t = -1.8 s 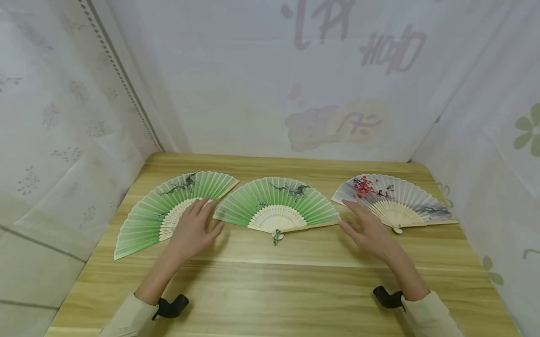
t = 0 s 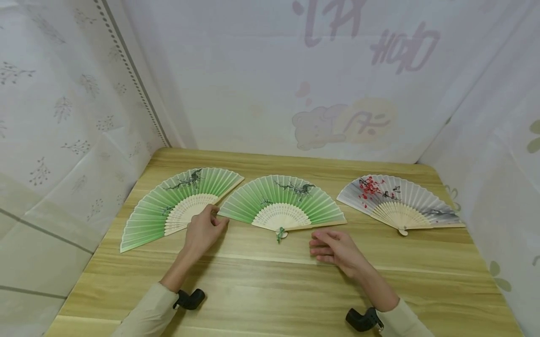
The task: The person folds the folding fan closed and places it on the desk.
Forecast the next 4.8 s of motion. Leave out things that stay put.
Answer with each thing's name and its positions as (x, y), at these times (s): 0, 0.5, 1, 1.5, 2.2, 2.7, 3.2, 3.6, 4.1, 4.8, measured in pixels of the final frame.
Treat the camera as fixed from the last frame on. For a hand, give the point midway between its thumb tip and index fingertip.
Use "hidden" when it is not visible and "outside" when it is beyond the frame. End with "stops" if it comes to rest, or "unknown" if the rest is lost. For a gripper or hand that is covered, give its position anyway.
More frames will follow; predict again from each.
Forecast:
right hand: (308, 236) (306, 237) (303, 234) (303, 232) (301, 229) (296, 227) (295, 227) (296, 227) (296, 227) (301, 227)

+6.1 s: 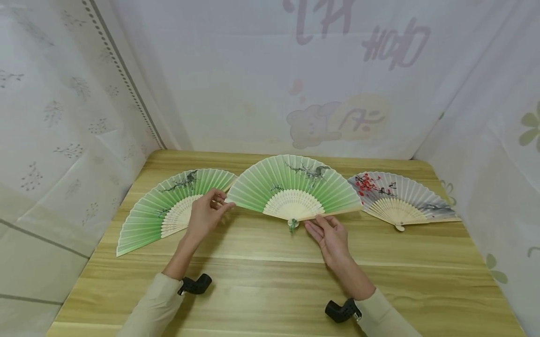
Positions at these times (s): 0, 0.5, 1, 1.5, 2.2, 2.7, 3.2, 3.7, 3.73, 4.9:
green folding fan with tassel: (294, 186) (291, 181) (292, 176) (293, 171) (291, 170) (292, 172) (290, 174) (290, 175) stops
left hand: (222, 203) (217, 198) (218, 194) (218, 189) (218, 184) (219, 185) (218, 185) (220, 182) (221, 181) (227, 175)
right hand: (312, 217) (309, 213) (312, 207) (311, 201) (308, 199) (308, 198) (305, 199) stops

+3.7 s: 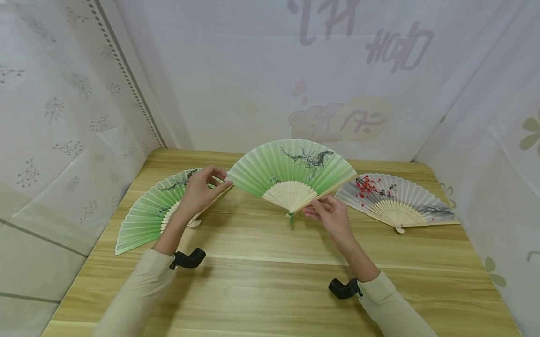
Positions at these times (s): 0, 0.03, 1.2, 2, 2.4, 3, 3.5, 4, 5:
green folding fan with tassel: (291, 175) (291, 175) (291, 179) (290, 181) (289, 182) (289, 183) stops
left hand: (221, 181) (222, 181) (228, 175) (232, 174) (232, 174) (237, 173) (239, 174) (242, 172) (253, 168)
right hand: (305, 201) (305, 201) (303, 203) (300, 205) (299, 204) (297, 203) (296, 204) (295, 205) (290, 204)

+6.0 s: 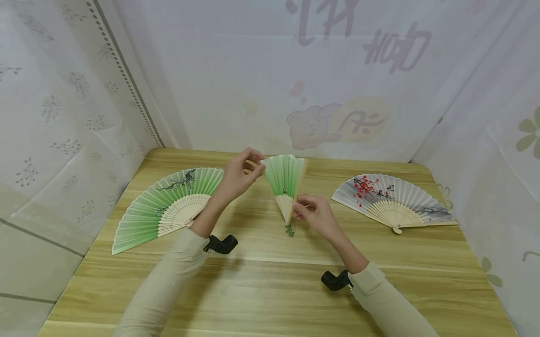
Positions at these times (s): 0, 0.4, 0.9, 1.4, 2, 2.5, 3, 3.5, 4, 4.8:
left hand: (257, 163) (257, 162) (259, 161) (259, 159) (259, 161) (264, 159) (263, 161) (265, 161) stops

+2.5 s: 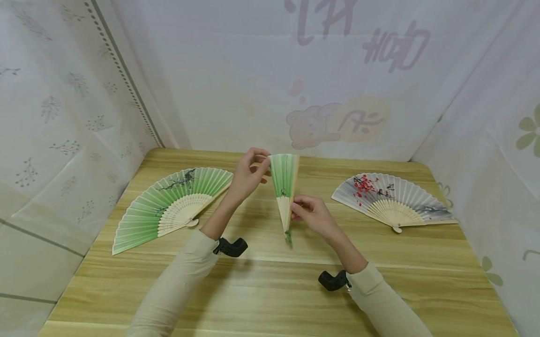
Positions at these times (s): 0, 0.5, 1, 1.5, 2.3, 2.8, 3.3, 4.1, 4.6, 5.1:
left hand: (263, 159) (262, 161) (264, 161) (267, 162) (267, 162) (273, 170) (272, 170) (273, 181) (274, 189) (279, 200)

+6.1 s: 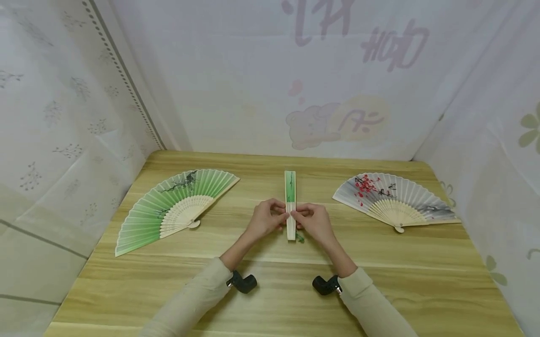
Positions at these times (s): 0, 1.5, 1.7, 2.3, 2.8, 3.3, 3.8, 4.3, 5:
left hand: (281, 213) (262, 213) (245, 209) (191, 206) (146, 222) (107, 245) (104, 257) (107, 254) (109, 252)
right hand: (286, 213) (291, 209) (288, 200) (249, 195) (224, 207) (207, 206) (203, 208) (198, 209) (192, 208)

